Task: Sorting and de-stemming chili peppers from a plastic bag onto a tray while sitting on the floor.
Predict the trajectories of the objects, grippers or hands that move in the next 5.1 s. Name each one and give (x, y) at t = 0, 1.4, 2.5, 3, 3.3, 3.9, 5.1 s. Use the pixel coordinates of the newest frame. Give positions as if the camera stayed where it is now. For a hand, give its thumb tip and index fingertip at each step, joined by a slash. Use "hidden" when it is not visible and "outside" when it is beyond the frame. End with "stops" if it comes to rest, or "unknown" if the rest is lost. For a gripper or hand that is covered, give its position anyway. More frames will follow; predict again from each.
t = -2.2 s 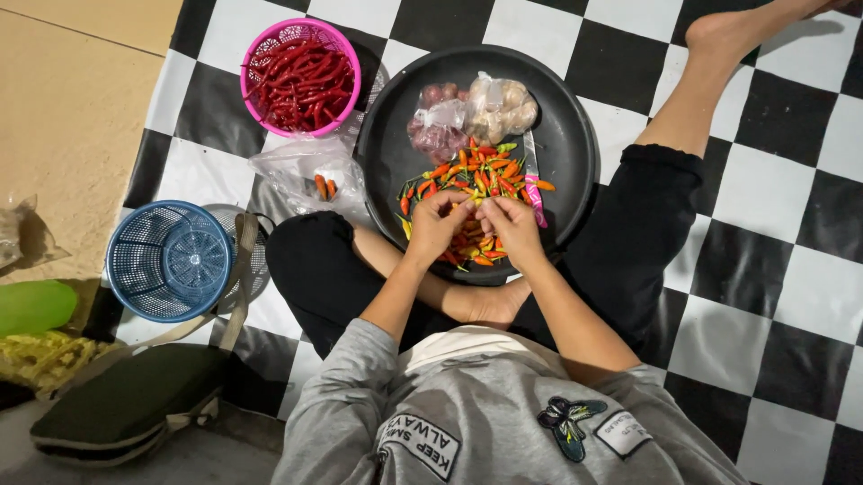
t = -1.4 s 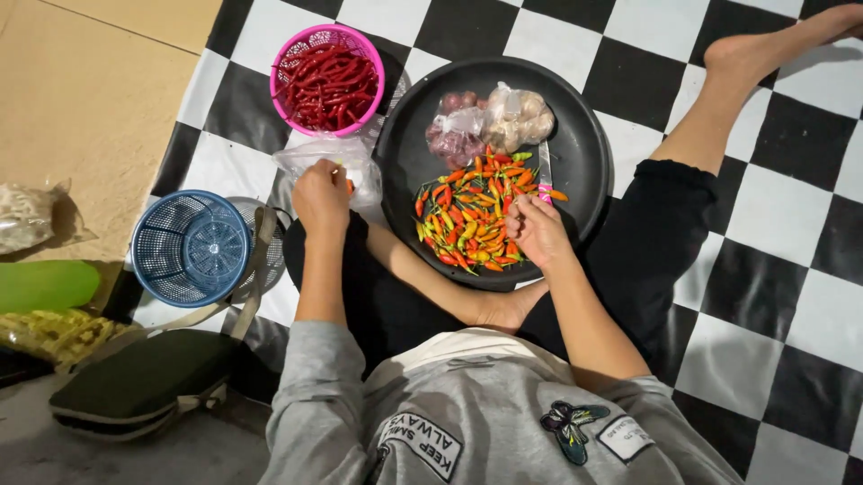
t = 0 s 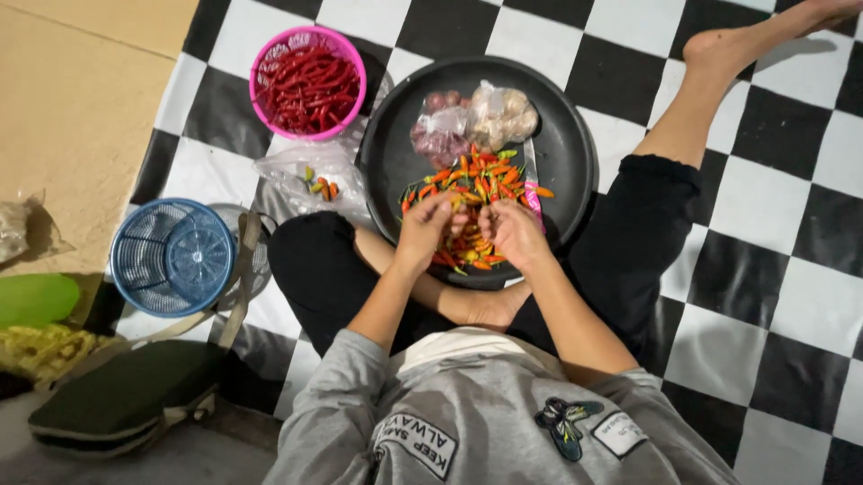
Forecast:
clear bag of shallots: (442, 128) (442, 128) (442, 128) (442, 128) (442, 128) (448, 118) (448, 148)
small red chili pepper: hidden hidden (460, 201) (472, 212) (355, 160) hidden hidden
left hand: (447, 204)/(453, 192) (317, 171)/(312, 157) (456, 209)/(461, 198) (461, 213)/(469, 205) (347, 165)/(356, 159) (451, 161)/(437, 112) (373, 123)/(439, 119)
right hand: (497, 202)/(497, 206) (511, 195)/(516, 195) (477, 208)/(471, 194) (486, 204)/(482, 209) (491, 206)/(492, 200) (482, 214)/(482, 202) (483, 207)/(491, 208)

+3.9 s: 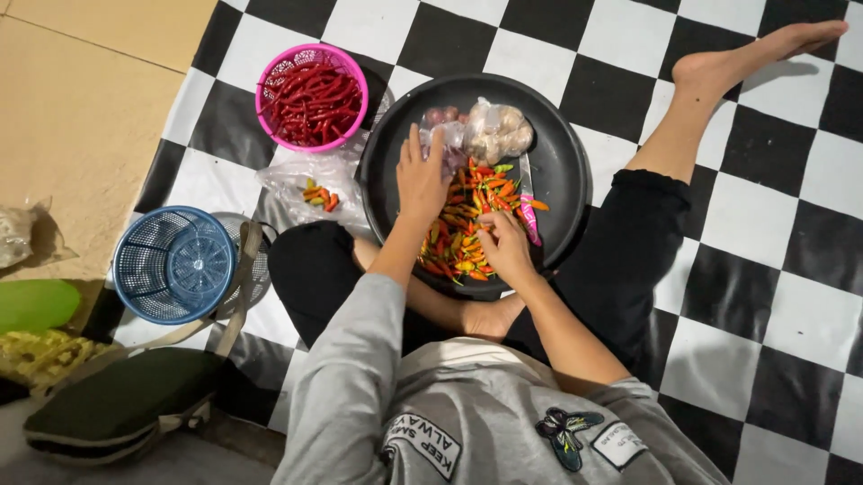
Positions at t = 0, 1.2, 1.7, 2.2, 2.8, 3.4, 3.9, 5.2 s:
clear bag of shallots: (446, 137) (447, 165) (433, 166) (428, 173) (426, 157) (418, 115) (427, 123) (420, 131)
left hand: (449, 179)/(436, 132) (373, 142)/(437, 138) (402, 156)/(418, 156) (417, 192)/(410, 173) (431, 124)/(411, 127) (412, 51)/(406, 57) (413, 101)/(413, 98) (430, 213)/(428, 200)

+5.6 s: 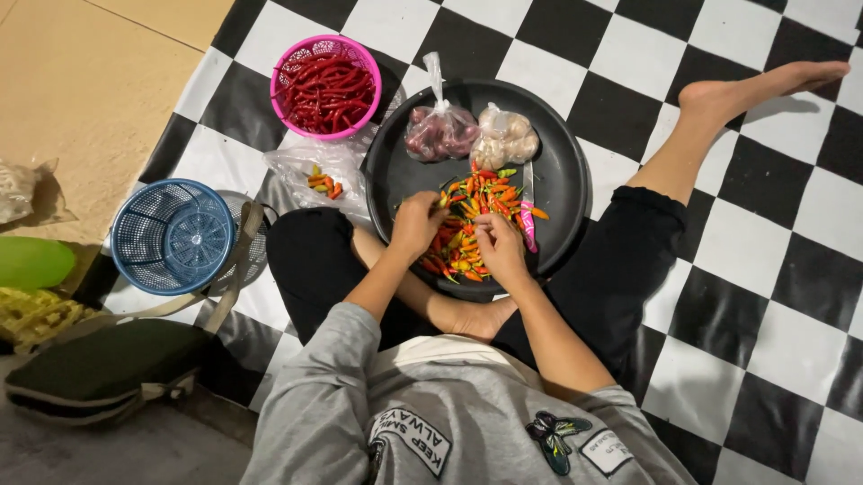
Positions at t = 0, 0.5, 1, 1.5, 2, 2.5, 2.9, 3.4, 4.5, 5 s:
bunch of orange and green chilies: (444, 201) (454, 217) (456, 220) (444, 218) (458, 221) (453, 206) hidden hidden hidden hidden
small yellow chili pepper: hidden hidden hidden hidden hidden hidden hidden hidden (468, 214) (424, 213)
left hand: (448, 214)/(441, 200) (461, 221)/(458, 218) (458, 219)/(458, 212) (451, 217)/(453, 216) (454, 214)/(464, 209) (445, 207)/(449, 201) (321, 168)/(320, 166) (433, 196)/(428, 195) (467, 221)/(463, 221) (423, 199)/(420, 200)
right hand: (478, 231)/(476, 221) (467, 230)/(465, 221) (464, 231)/(466, 228) (489, 224)/(483, 231) (461, 234)/(462, 226) (473, 221)/(472, 225) (491, 220)/(494, 215) (480, 233)/(479, 224) (476, 224)/(475, 229) (485, 220)/(483, 229)

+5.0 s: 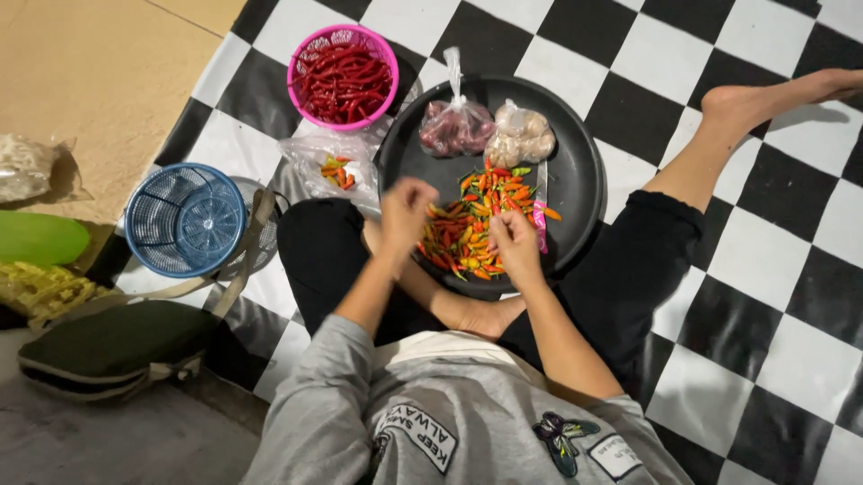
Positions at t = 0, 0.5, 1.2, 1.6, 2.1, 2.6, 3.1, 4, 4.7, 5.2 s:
bunch of small orange chilies: hidden hidden hidden hidden (494, 204) (483, 198) (506, 212) (476, 203) hidden hidden
left hand: (433, 194)/(430, 195) (434, 181)/(429, 179) (465, 182)/(464, 183) (487, 187)/(474, 190) (495, 205)/(490, 203) (476, 186)/(482, 186) (506, 212)/(512, 208) (473, 193)/(475, 194) (354, 140)/(354, 142) (439, 184)/(441, 186)
right hand: (494, 219)/(492, 227) (490, 228)/(495, 216) (494, 225)/(496, 215) (495, 224)/(496, 215) (498, 216)/(497, 218) (512, 205)/(510, 208) (511, 205)/(507, 202) (503, 205)/(497, 215) (490, 222)/(494, 222) (494, 218)/(496, 217)

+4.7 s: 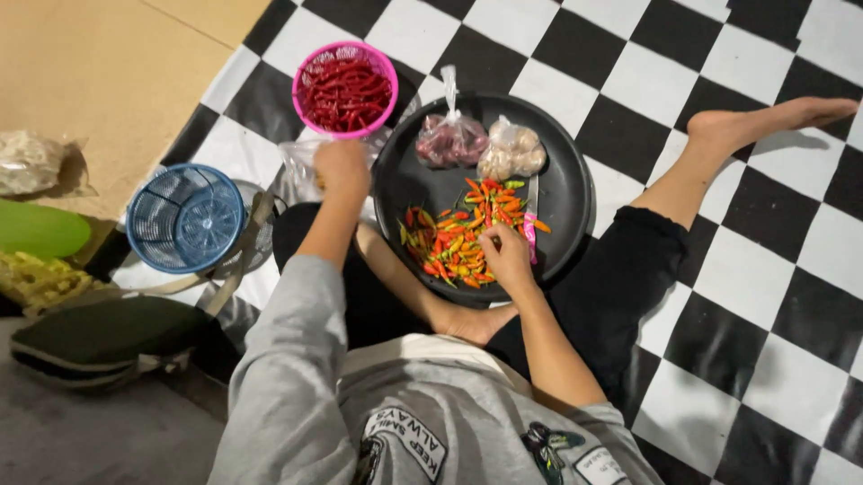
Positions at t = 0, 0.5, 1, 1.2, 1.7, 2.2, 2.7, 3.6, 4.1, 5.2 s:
orange-red chili pepper: hidden hidden hidden hidden hidden hidden hidden (470, 231) (471, 232) (342, 185)
left hand: (352, 155)/(352, 157) (433, 200)/(435, 202) (427, 219)/(430, 212) (461, 215)/(465, 209) (474, 240)/(473, 231) (478, 227)/(473, 233) (336, 161)/(334, 156) (464, 225)/(468, 222) (473, 244)/(471, 231) (319, 173)/(317, 166)
right hand: (480, 238)/(484, 239) (483, 235)/(485, 233) (483, 237)/(484, 234) (484, 231)/(484, 227) (489, 225)/(487, 221) (495, 222)/(487, 226) (491, 230)/(498, 223) (482, 231)/(479, 227) (478, 232)/(478, 231) (492, 230)/(499, 243)

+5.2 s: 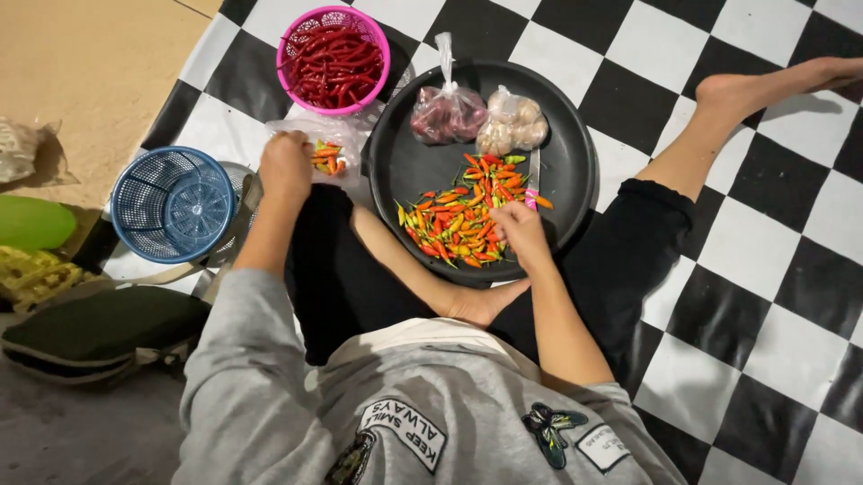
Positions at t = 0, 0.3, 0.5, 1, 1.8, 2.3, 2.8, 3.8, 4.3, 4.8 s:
orange-red chili pepper: (334, 163) (297, 150) stops
left hand: (309, 150)/(306, 143) (422, 164)/(424, 166) (478, 190)/(481, 163) (457, 202)/(454, 197) (473, 216)/(469, 214) (399, 176)/(399, 174) (449, 169)/(443, 162) (471, 198)/(474, 189) (478, 198)/(476, 195) (472, 194)/(467, 192)
right hand: (493, 208)/(499, 221) (472, 219)/(482, 220) (476, 225)/(481, 222) (481, 223)/(482, 218) (480, 212)/(481, 209) (495, 201)/(496, 207) (487, 216)/(491, 206) (497, 205)/(491, 200) (500, 203)/(490, 206) (481, 209)/(482, 212)

